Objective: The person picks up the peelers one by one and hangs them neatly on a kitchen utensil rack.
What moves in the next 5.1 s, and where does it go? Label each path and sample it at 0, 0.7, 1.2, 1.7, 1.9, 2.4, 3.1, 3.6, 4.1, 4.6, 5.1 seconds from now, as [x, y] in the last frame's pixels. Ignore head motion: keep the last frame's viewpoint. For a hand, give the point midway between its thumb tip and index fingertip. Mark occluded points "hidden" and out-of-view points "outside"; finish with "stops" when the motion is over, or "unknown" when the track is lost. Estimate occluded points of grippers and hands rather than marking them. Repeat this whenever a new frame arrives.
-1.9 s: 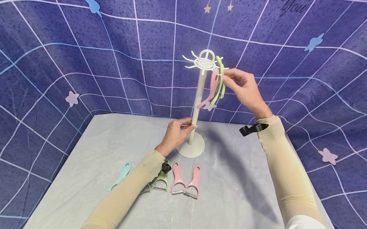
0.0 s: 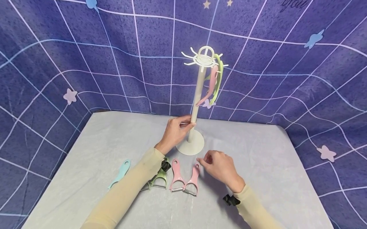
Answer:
pink peeler: [194, 179] [193, 179] [197, 177] [202, 172] [203, 173] [211, 167] [224, 146] [226, 131] [225, 111] [225, 91] [222, 79]
right hand: [198, 161] [191, 179] [194, 176] [200, 173] [202, 175] [208, 168] [219, 146] [220, 131] [220, 111] [219, 90] [215, 75]

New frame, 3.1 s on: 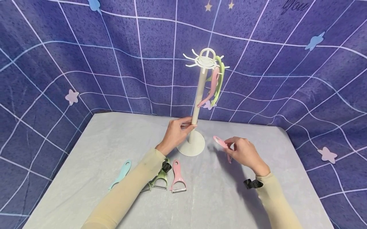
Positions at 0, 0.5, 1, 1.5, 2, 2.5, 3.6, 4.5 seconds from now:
pink peeler: [225, 147] [227, 132] [226, 112] [226, 92] [223, 80] [217, 63] [210, 69] [208, 70]
right hand: [220, 147] [221, 132] [221, 112] [220, 91] [216, 76] [209, 67] [208, 70] [210, 75]

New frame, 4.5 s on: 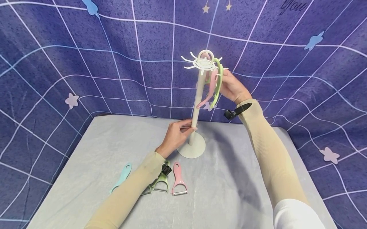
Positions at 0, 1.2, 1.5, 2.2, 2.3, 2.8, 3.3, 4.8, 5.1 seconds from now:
left hand: [193, 125] [193, 126] [192, 126] [171, 145] [170, 149] [169, 171] [173, 180] [177, 182] [177, 183]
right hand: [209, 77] [210, 117] [204, 118] [196, 114] [195, 115] [193, 115] stops

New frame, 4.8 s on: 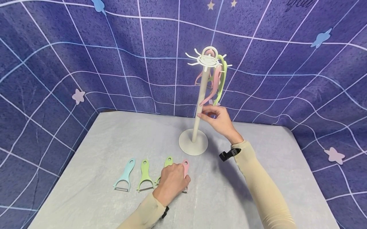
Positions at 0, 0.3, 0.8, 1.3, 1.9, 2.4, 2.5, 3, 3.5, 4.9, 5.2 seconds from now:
pink peeler: [185, 175] [186, 177] [182, 173] [168, 151] [161, 121] [170, 90] [173, 85] [181, 70] [187, 64] [192, 69] [192, 69]
left hand: [179, 178] [180, 179] [177, 174] [166, 149] [159, 119] [168, 89] [170, 83] [180, 68] [185, 62] [184, 72] [179, 89]

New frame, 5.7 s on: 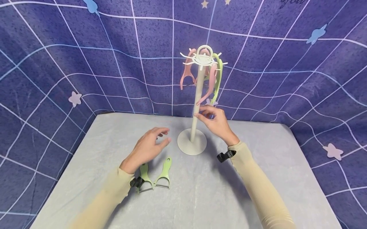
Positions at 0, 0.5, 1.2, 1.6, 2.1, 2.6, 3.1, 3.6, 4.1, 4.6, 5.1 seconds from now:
green peeler: [165, 173] [165, 173] [166, 172] [166, 172] [167, 172] [168, 171] [171, 163] [170, 149] [166, 135] [164, 111] [168, 87]
left hand: [167, 133] [162, 163] [162, 175] [161, 174] [161, 174] [161, 173] [168, 165] [168, 149] [164, 135] [161, 111] [165, 86]

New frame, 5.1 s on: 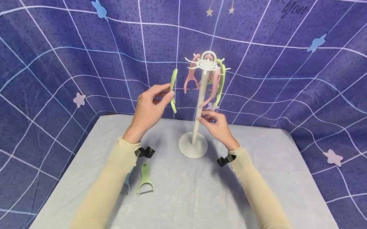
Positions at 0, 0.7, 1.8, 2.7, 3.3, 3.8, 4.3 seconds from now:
green peeler: [171, 90] [180, 74] [186, 80] stops
left hand: [169, 89] [178, 74] [183, 80] [167, 106] [161, 137] [147, 154] [143, 171]

